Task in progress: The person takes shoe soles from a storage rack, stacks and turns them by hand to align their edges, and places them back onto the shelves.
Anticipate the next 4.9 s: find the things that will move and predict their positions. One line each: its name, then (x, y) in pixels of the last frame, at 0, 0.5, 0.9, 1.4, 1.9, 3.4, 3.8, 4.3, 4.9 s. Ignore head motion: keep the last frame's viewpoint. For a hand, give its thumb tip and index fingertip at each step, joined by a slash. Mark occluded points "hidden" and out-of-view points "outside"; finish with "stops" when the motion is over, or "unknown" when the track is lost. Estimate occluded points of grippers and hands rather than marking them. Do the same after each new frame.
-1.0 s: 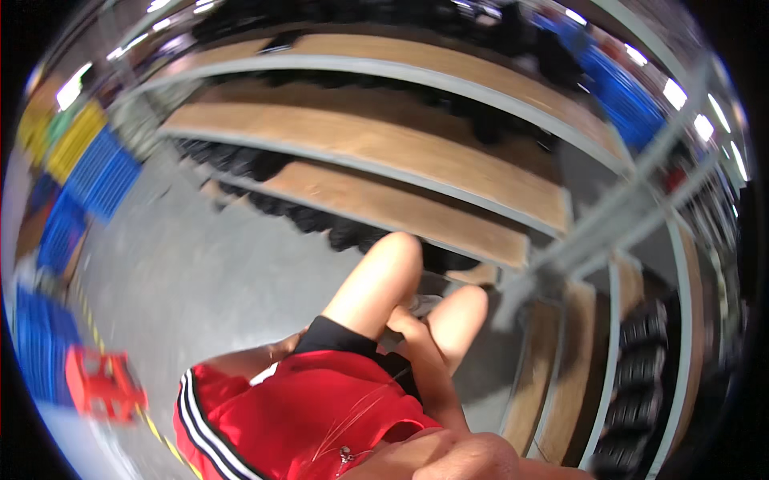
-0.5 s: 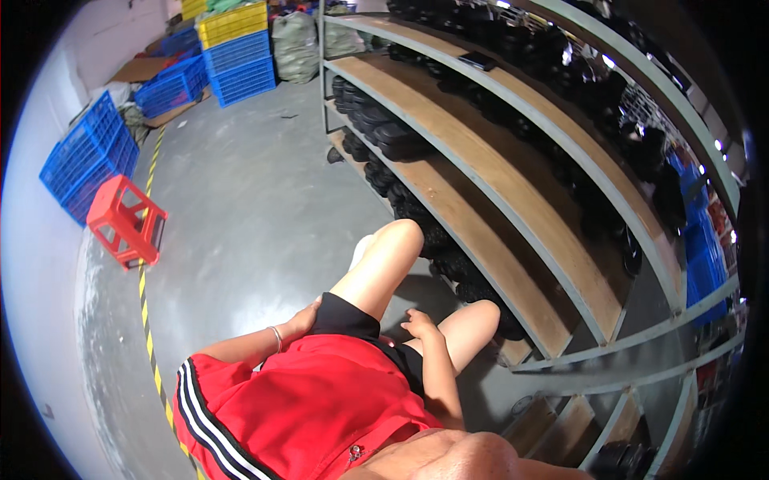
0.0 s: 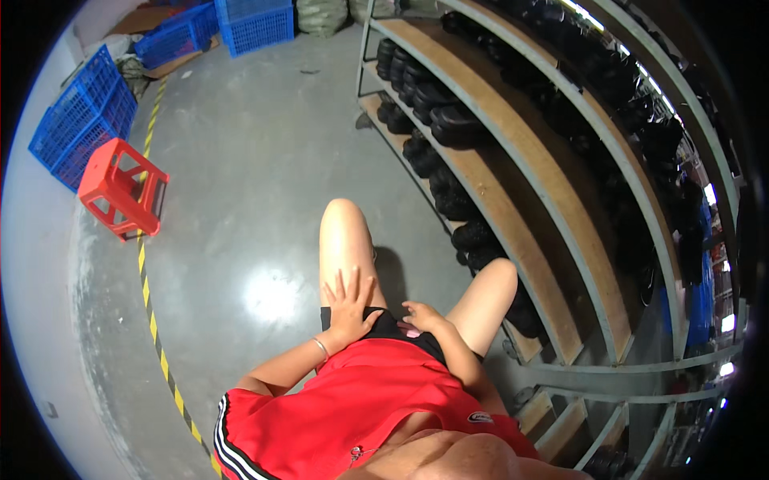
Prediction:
stack of black shoe soles: (457, 126) (457, 126) (457, 126) (456, 136) (472, 183) (447, 171) (437, 176) (423, 181) (432, 184)
black shoe sole: hidden hidden (471, 116) (477, 124) (501, 187) (516, 217) (524, 225) (493, 201) hidden
left hand: (378, 313)/(370, 279) (430, 245)/(435, 230) (427, 229)/(431, 217) (433, 208)/(432, 194) (470, 187)/(460, 195) (445, 172)/(446, 170) (435, 178)/(429, 173) (425, 167)/(426, 182) (436, 195)/(429, 194)
right hand: (404, 320)/(404, 303) (437, 247)/(436, 238) (468, 127)/(465, 153) (469, 130)/(463, 139) (501, 206)/(495, 210) (527, 225)/(524, 227) (516, 229)/(521, 230) (503, 232)/(503, 222) (486, 154)/(484, 163)

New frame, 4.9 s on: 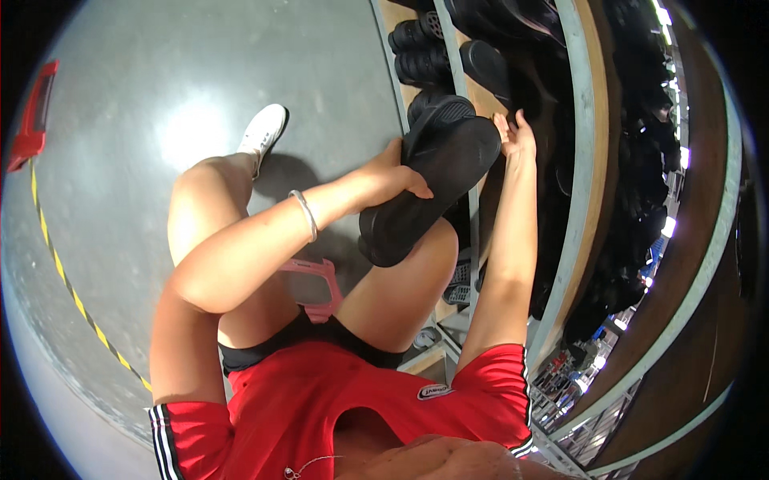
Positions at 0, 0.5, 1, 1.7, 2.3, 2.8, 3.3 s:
stack of black shoe soles: (430, 182) (448, 162) (451, 204) (456, 206) (452, 199) (451, 200) (436, 133)
black shoe sole: (487, 68) (521, 107) (524, 252) (525, 263) (525, 263) (525, 263) hidden
left hand: (425, 191)/(411, 157) (446, 172)/(439, 146) (450, 200)/(456, 201) (452, 200)/(457, 205) (446, 197)/(450, 201) (436, 190)/(436, 174) (441, 133)/(426, 112)
right hand: (517, 107)/(506, 113) (536, 123)/(532, 123) (519, 261)/(530, 257) outside outside/(488, 478) (361, 364)/(388, 348) (514, 12)/(499, 28)

